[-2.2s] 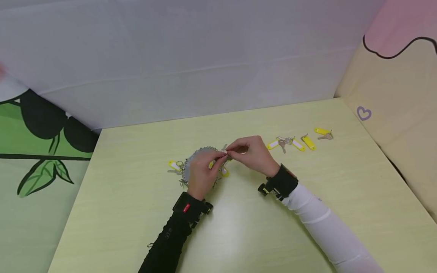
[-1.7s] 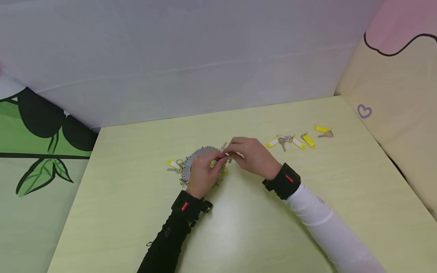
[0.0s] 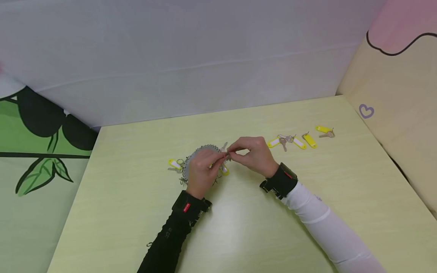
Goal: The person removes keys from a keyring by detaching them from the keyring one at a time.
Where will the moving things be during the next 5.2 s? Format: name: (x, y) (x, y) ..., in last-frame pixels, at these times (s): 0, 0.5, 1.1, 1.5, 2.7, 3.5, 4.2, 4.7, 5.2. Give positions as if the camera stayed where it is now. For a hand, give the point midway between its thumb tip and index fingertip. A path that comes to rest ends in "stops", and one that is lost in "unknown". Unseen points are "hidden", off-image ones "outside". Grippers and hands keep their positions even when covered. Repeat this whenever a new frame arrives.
silver key with yellow tag: hidden hidden (216, 161) (215, 161) hidden hidden hidden (231, 151) (263, 128)
right hand: (223, 152) (224, 152) (224, 154) (222, 156) (215, 154) (216, 154) (217, 156) (226, 146) (258, 128)

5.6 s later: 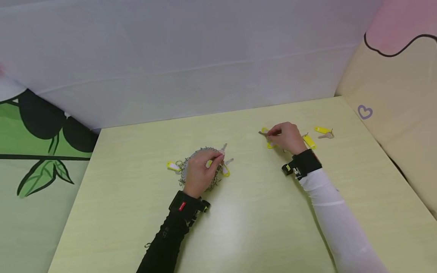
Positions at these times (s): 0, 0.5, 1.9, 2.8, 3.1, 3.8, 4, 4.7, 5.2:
silver key with yellow tag: (227, 167) (227, 167) (244, 160) (238, 154) (237, 153) hidden hidden hidden hidden
left hand: (218, 157) (216, 156) (223, 165) (225, 161) stops
right hand: (261, 136) (226, 157) (232, 158) (224, 158) (223, 156) stops

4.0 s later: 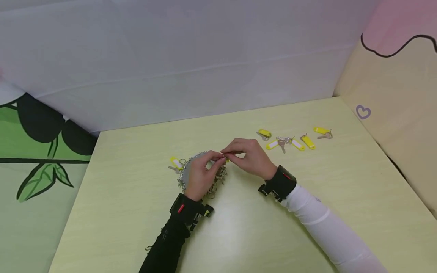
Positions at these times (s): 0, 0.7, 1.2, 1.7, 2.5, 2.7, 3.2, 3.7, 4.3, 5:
silver key with yellow tag: hidden hidden hidden (226, 155) (226, 157) (225, 158) (224, 160) (224, 164) stops

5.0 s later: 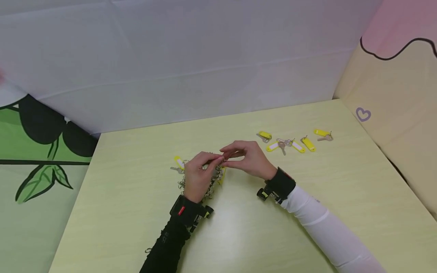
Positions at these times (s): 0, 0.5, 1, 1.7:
silver key with yellow tag: (224, 167) (227, 158) (273, 130) hidden
right hand: (216, 159) (224, 153) (261, 128) unknown

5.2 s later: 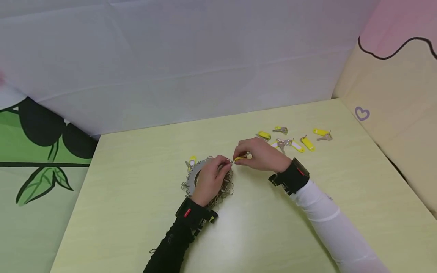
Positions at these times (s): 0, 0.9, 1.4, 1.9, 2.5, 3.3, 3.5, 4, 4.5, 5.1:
left hand: (225, 165) (222, 162) (221, 160) (220, 160) (220, 159) (218, 158) stops
right hand: (229, 163) (222, 158) (220, 156) (220, 156) (222, 156) (220, 156) stops

